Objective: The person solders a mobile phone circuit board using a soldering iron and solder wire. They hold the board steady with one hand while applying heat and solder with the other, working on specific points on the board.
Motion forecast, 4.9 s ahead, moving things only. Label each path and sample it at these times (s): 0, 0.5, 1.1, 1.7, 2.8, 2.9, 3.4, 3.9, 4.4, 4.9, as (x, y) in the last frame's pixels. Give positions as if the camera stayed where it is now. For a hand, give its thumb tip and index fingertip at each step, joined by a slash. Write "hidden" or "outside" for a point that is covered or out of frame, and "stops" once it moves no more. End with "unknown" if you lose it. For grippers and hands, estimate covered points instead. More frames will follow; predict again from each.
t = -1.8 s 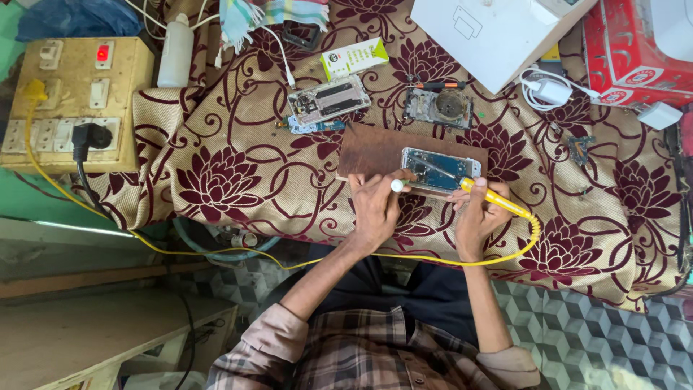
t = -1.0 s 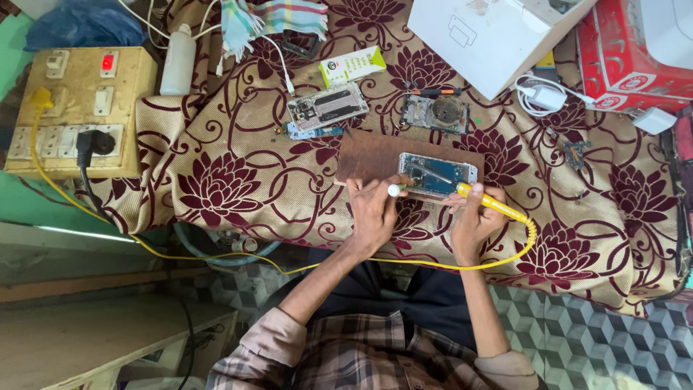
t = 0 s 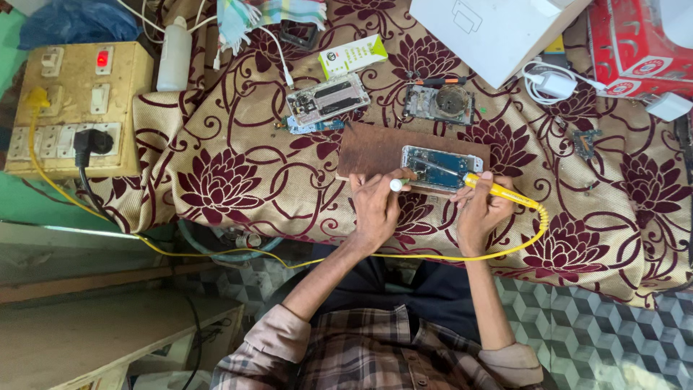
yellow soldering iron: (481, 184) (486, 186) (486, 189) (487, 191) (484, 193) (486, 194) (485, 191) (485, 193) (501, 193) (541, 195)
green screwdriver with white cap: (401, 185) (400, 184) (401, 183) (402, 183) (403, 182) (403, 183) (403, 183) (402, 184) (389, 176) (388, 165)
left hand: (397, 181)/(408, 174) (397, 180)/(408, 174) (397, 179)/(407, 172) (397, 180)/(405, 173) (399, 183)/(409, 173) (399, 182)/(408, 173) (399, 182)/(408, 173) (399, 181)/(409, 174) (392, 178)/(399, 177) (395, 171)/(395, 165)
right hand: (485, 175)/(478, 181) (496, 177)/(486, 181) (488, 179)/(490, 187) (491, 180)/(492, 190) (486, 184)/(490, 194) (490, 184)/(492, 194) (490, 182)/(490, 191) (491, 181)/(491, 191) (511, 192)/(503, 190) (556, 196)/(540, 189)

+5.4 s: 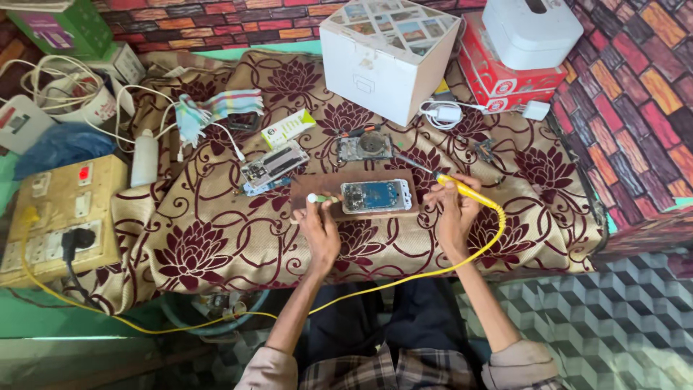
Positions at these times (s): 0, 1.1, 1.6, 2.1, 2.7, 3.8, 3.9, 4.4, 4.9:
yellow soldering iron: (450, 183) (391, 150) (392, 150) (394, 156) (393, 147) (395, 141) (393, 143) (391, 143) (411, 144)
right hand: (450, 182)/(452, 177) (386, 147)/(386, 149) (388, 151)/(388, 148) (391, 152)/(395, 158) (390, 145)/(389, 148) (393, 137)/(393, 143) (389, 139)/(389, 143) (388, 142)/(387, 143) (412, 140)/(406, 140)

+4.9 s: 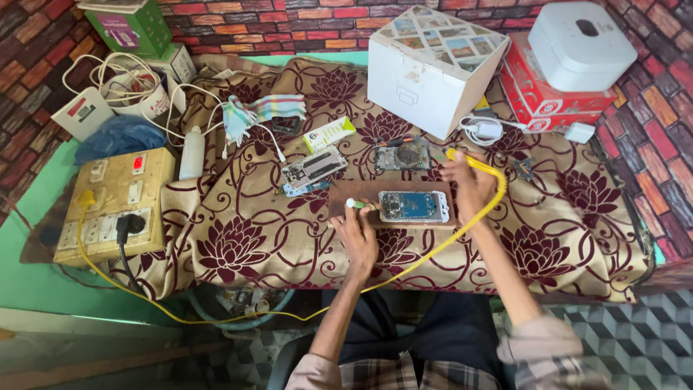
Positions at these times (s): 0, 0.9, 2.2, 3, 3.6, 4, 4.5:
yellow soldering iron: (458, 157) (493, 193) (470, 223) (463, 225) (449, 216) (447, 209) (440, 182)
green screwdriver with white cap: (357, 205) (359, 211) (374, 217) stops
left hand: (360, 208)/(366, 202) (362, 213)/(367, 207) (374, 219)/(378, 211) (376, 221)/(381, 210) stops
right hand: (459, 154)/(453, 153) (506, 191)/(491, 191) (479, 217)/(467, 220) (470, 219)/(460, 220) (449, 211)/(453, 221) (448, 203)/(457, 218) (433, 180)/(438, 189)

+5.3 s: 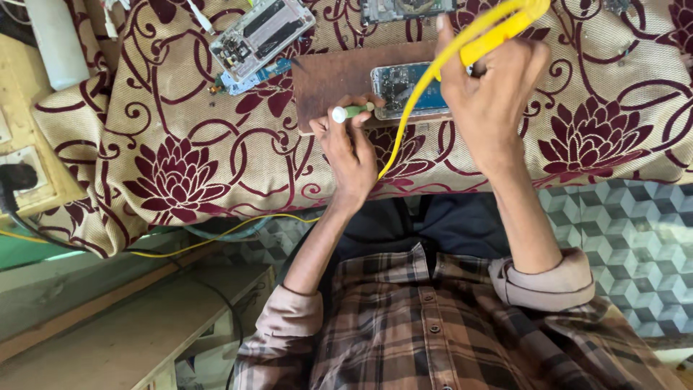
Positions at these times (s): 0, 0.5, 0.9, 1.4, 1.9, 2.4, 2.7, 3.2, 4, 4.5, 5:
yellow soldering iron: (468, 54) (494, 88) (522, 99) (496, 112) (494, 112) (476, 65) (438, 15) (440, 11) outside (495, 58) (503, 70)
green screwdriver with white cap: (351, 112) (351, 107) (358, 106) (352, 107) (354, 109) (358, 106) (356, 103) (349, 99) (350, 96) (345, 96) (341, 92)
left hand: (354, 120)/(359, 103) (354, 114)/(359, 104) (359, 115)/(366, 103) (353, 113)/(362, 105) (356, 117)/(362, 104) (357, 112)/(362, 96) (354, 112)/(358, 94) (351, 106)/(357, 92) (353, 109)/(354, 90) (351, 104)/(358, 92) (351, 103)/(356, 93)
right hand: (443, 33)/(475, 32) (498, 65)/(494, 89) (551, 87)/(514, 92) (521, 100)/(498, 105) (518, 99)/(499, 109) (477, 45)/(486, 76) (416, 12)/(436, 11) (420, 9)/(447, 28) (374, 12)/(404, 23) (506, 36)/(484, 62) (521, 50)/(495, 63)

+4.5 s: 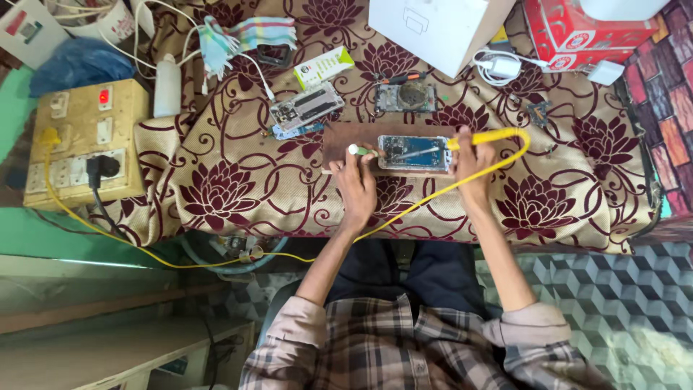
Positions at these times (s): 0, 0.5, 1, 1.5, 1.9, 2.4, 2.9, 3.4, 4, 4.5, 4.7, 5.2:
yellow soldering iron: (459, 143) (467, 157) (480, 110) (452, 96) (453, 92) (437, 98) (449, 103) (479, 155) (459, 164) (459, 158) (454, 141) (443, 139)
left hand: (364, 156)/(369, 149) (363, 159)/(367, 153) (361, 155)/(367, 153) (359, 155)/(364, 149) (358, 156)/(358, 148) (357, 152)/(351, 141) (358, 154)/(364, 150) stops
right hand: (464, 130)/(452, 146) (477, 144)/(461, 152) (485, 109)/(480, 106) (452, 97)/(451, 100) (447, 95)/(445, 95) (434, 97)/(434, 96) (447, 99)/(448, 101) (493, 150)/(476, 154) (466, 160)/(456, 158) (464, 151)/(453, 154) (458, 132)/(450, 141) (438, 133)/(449, 154)

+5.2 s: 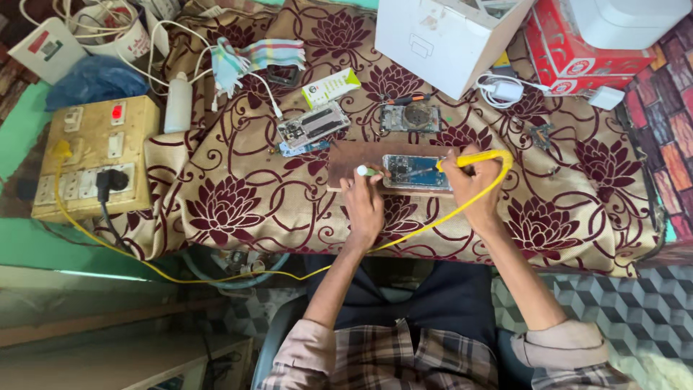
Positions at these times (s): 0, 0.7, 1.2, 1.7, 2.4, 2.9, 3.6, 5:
yellow soldering iron: (453, 163) (443, 155) (439, 142) (463, 163) (463, 184) (452, 148) (402, 115) (465, 179)
right hand: (447, 157)/(459, 177) (429, 141)/(439, 160) (427, 138)/(437, 143) (470, 153)/(463, 165) (474, 174)/(469, 185) (450, 136)/(454, 153) (392, 126)/(413, 130) (471, 170)/(460, 179)

